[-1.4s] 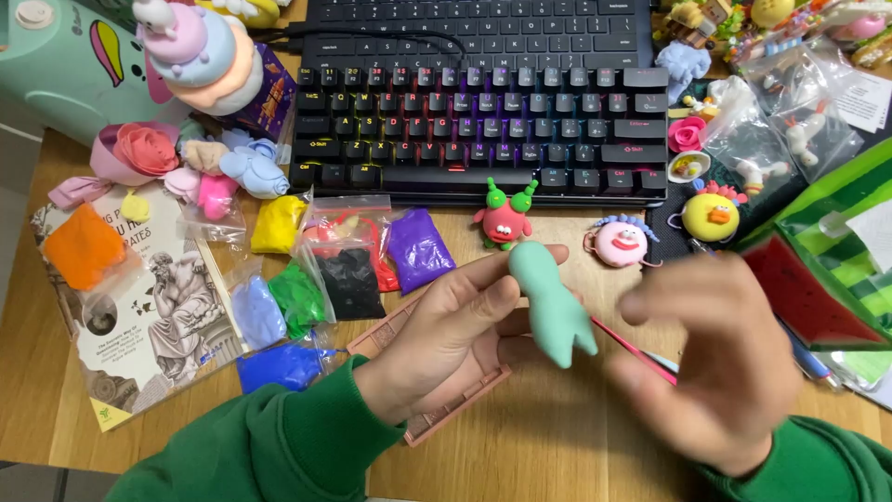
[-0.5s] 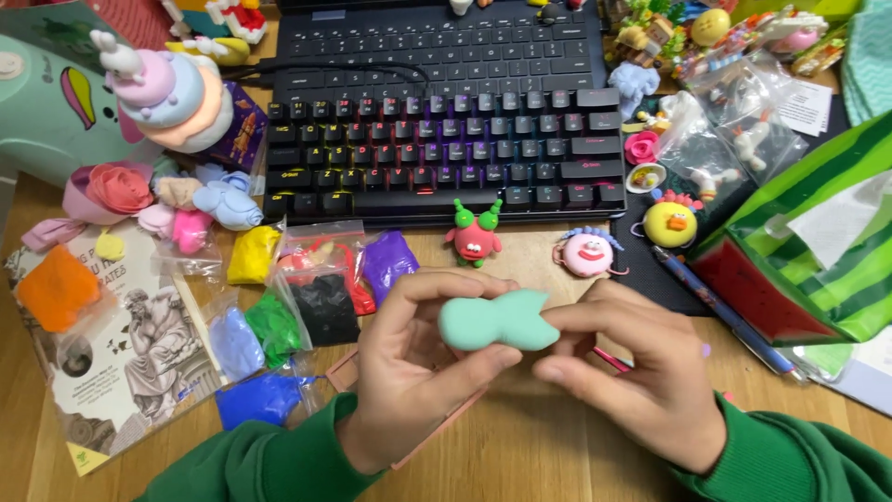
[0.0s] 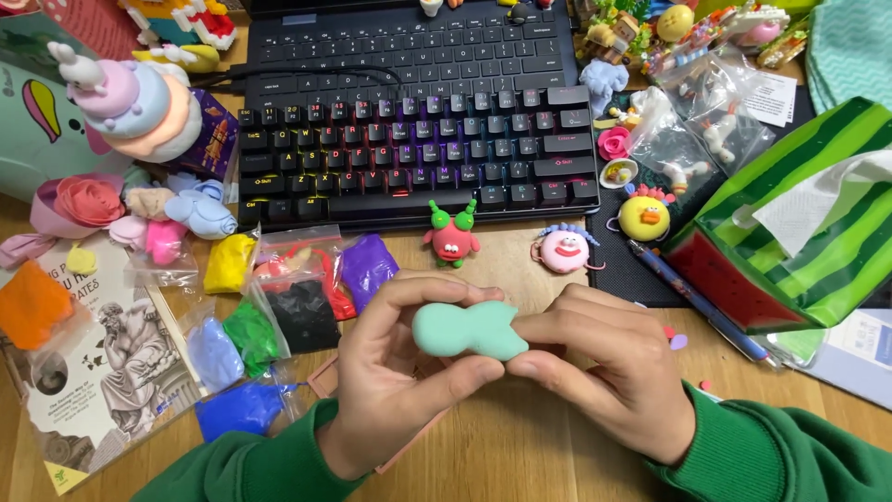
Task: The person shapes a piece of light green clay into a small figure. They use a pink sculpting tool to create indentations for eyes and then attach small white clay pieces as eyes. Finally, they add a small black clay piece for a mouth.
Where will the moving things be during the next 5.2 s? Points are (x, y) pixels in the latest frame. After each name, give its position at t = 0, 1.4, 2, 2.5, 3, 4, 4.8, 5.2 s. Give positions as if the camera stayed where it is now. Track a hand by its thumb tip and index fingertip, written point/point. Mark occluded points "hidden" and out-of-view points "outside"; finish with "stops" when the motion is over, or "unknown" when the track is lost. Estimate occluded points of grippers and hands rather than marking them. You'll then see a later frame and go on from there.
light green clay figure: (468, 330) (483, 319) (502, 295) (494, 300) (494, 298) (501, 302) (525, 359) (537, 384)
left hand: (493, 371)/(461, 299) (487, 350)/(472, 284) (492, 349)/(469, 255) (487, 342)/(482, 273) (487, 339)/(483, 282) (494, 357)/(479, 254) (482, 377)/(515, 320) (480, 403)/(515, 359)
right hand: (512, 361)/(509, 342) (517, 343)/(509, 351) (550, 313)/(524, 299) (541, 325)/(519, 309) (535, 338)/(516, 298) (525, 353)/(504, 299) (553, 366)/(521, 319) (554, 422)/(533, 352)

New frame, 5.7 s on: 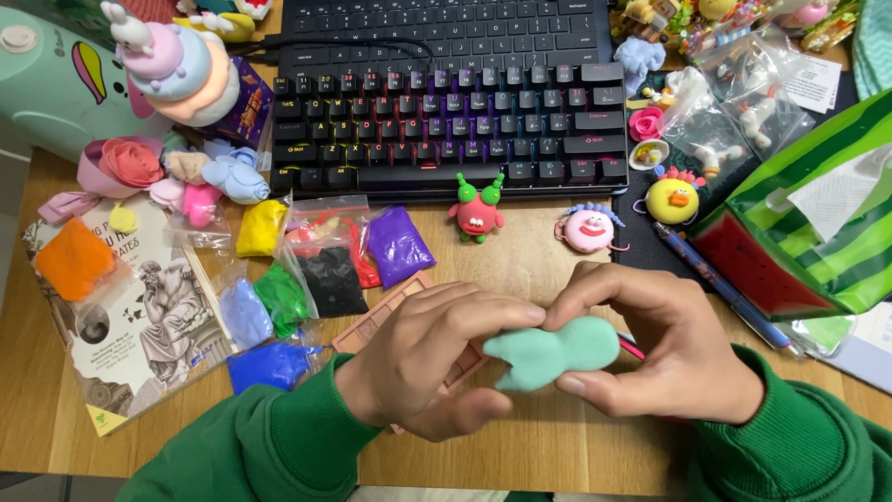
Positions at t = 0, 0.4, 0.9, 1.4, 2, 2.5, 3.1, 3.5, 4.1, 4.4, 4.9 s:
light green clay figure: (552, 351) (529, 289) (530, 271) (527, 296) (532, 347) (523, 366) (527, 318) (531, 319) (535, 314) (503, 292) (495, 292)
pink ball-tipped sculpting tool: (630, 347) (630, 347) (630, 347) (630, 347) (630, 347) (630, 347) (630, 347) (630, 347) (630, 347) (630, 347) (527, 365)
left hand: (507, 406)/(529, 312) (525, 342)/(507, 286) (515, 312)/(498, 267) (513, 305)/(518, 261) (514, 342)/(537, 279) (500, 351)/(530, 295) (512, 320)/(513, 269) (513, 323)/(514, 270) (521, 331)/(528, 277) (491, 292)/(508, 247) (476, 276)/(505, 238)
right hand: (560, 383)/(553, 325) (549, 313)/(548, 290) (555, 304)/(548, 264) (550, 305)/(539, 292) (559, 327)/(541, 300) (558, 357)/(533, 298) (544, 330)/(519, 275) (554, 308)/(527, 265) (559, 301)/(555, 289) (600, 300)/(607, 300) (548, 380)/(546, 379)

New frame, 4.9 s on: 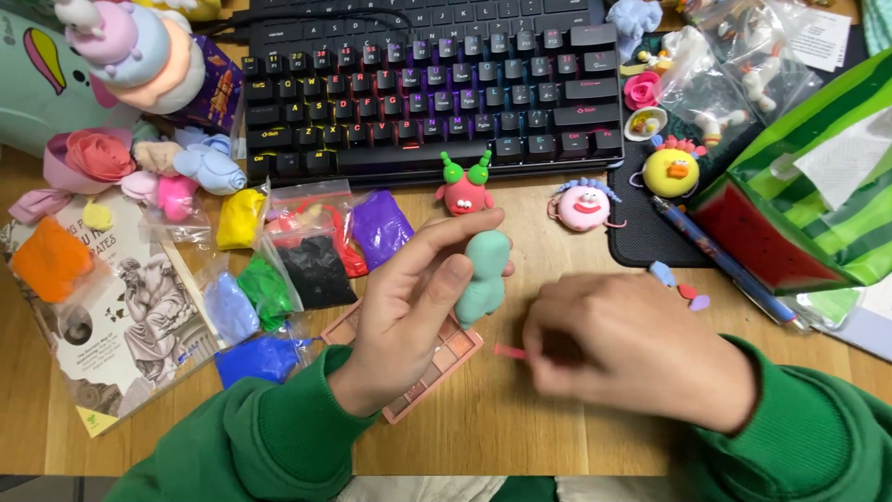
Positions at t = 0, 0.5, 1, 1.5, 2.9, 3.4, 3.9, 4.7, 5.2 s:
light green clay figure: (484, 278) (484, 274) (502, 280) (512, 284) (511, 289) (507, 291) (511, 289) stops
pink ball-tipped sculpting tool: (519, 354) (615, 339) (684, 230) (637, 319) (629, 323) (625, 323) (654, 326) (645, 326) (644, 334)
left hand: (462, 262)/(493, 219) (456, 253)/(488, 219) (467, 260)/(496, 220) (482, 266)/(508, 225) (488, 275)/(511, 235) (487, 278)/(508, 241) (477, 268)/(507, 229) stops
right hand: (543, 366)/(542, 365) (630, 298)/(632, 339) (648, 251)/(613, 250) (585, 302)/(560, 286) (576, 301)/(548, 285) (570, 304)/(544, 291) (597, 307)/(568, 283) (582, 298)/(560, 282) (569, 301)/(555, 288)

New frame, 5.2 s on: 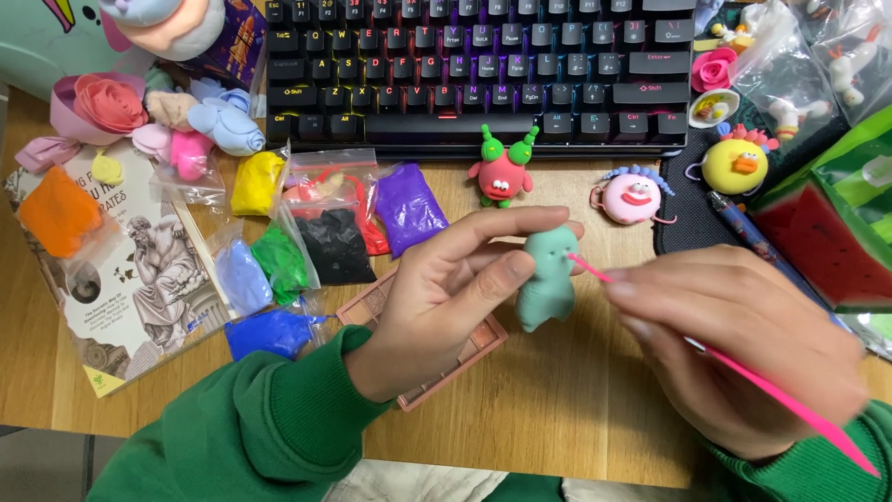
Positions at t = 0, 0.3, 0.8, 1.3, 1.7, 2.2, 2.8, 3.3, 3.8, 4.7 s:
light green clay figure: (548, 278) (546, 276) (551, 285) (544, 314) (539, 303) (541, 303) (534, 299) stops
pink ball-tipped sculpting tool: (721, 357) (721, 356) (792, 351) (638, 341) (608, 309) stops
left hand: (526, 261)/(559, 218) (520, 255)/(555, 211) (554, 298)/(569, 225) (551, 312)/(584, 279) (534, 295)/(567, 254) (550, 335)/(577, 252) (548, 370)/(584, 278) (225, 410)/(192, 277) (542, 416)/(566, 310) outside
right hand: (627, 308)/(612, 292) (636, 306)/(617, 294) (725, 304)/(691, 278) (640, 345)/(588, 283) (633, 322)/(595, 264) (635, 333)/(603, 279) (619, 322)/(618, 299) (613, 317)/(605, 296) outside outside

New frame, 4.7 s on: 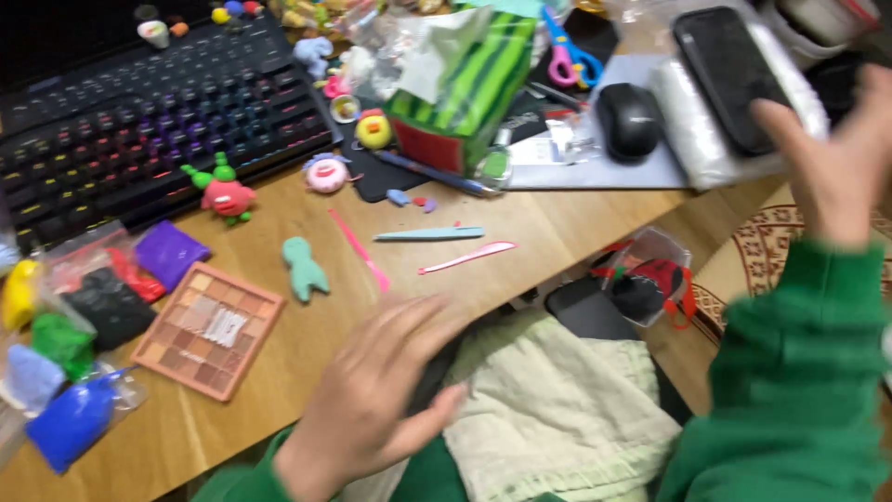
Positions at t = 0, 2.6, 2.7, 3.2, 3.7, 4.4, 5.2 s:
clear plastic bag of white clay: (711, 123) (451, 448) (435, 455) (434, 428) (434, 427) (433, 475) (417, 441)
left hand: (466, 385)/(464, 320) (346, 498)/(345, 445) (349, 490)/(344, 441) (356, 483)/(356, 430) (359, 485)/(358, 430) outside/(362, 470) (217, 278)/(198, 233)

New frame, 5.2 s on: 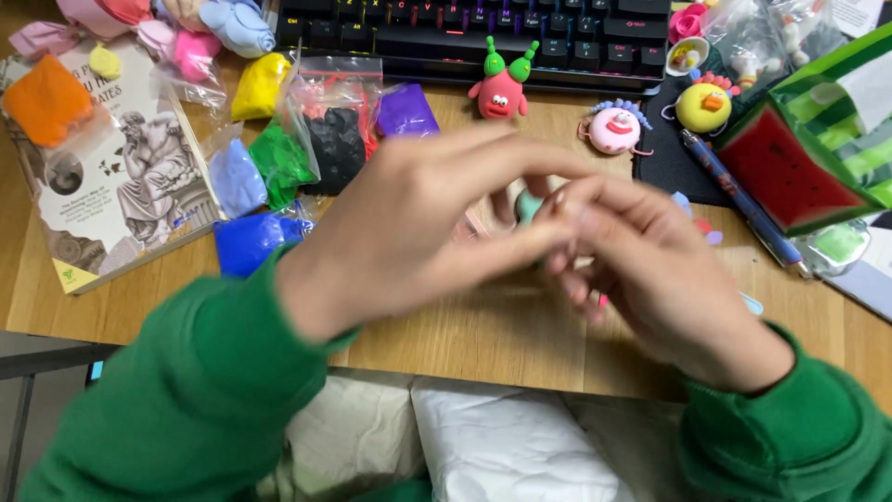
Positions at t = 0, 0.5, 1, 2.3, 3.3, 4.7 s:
small white clay piece: hidden hidden hidden (566, 174) (621, 154) (557, 185)
left hand: (570, 245)/(591, 176) (588, 114)/(583, 102) (542, 148)/(498, 160) (552, 169)/(567, 140) (547, 147)/(536, 135) (553, 169)/(561, 152)
right hand: (567, 210)/(552, 232) (598, 149)/(560, 171) (591, 142)/(568, 134) (570, 188)/(560, 182) (630, 125)/(611, 187) (564, 194)/(557, 198)

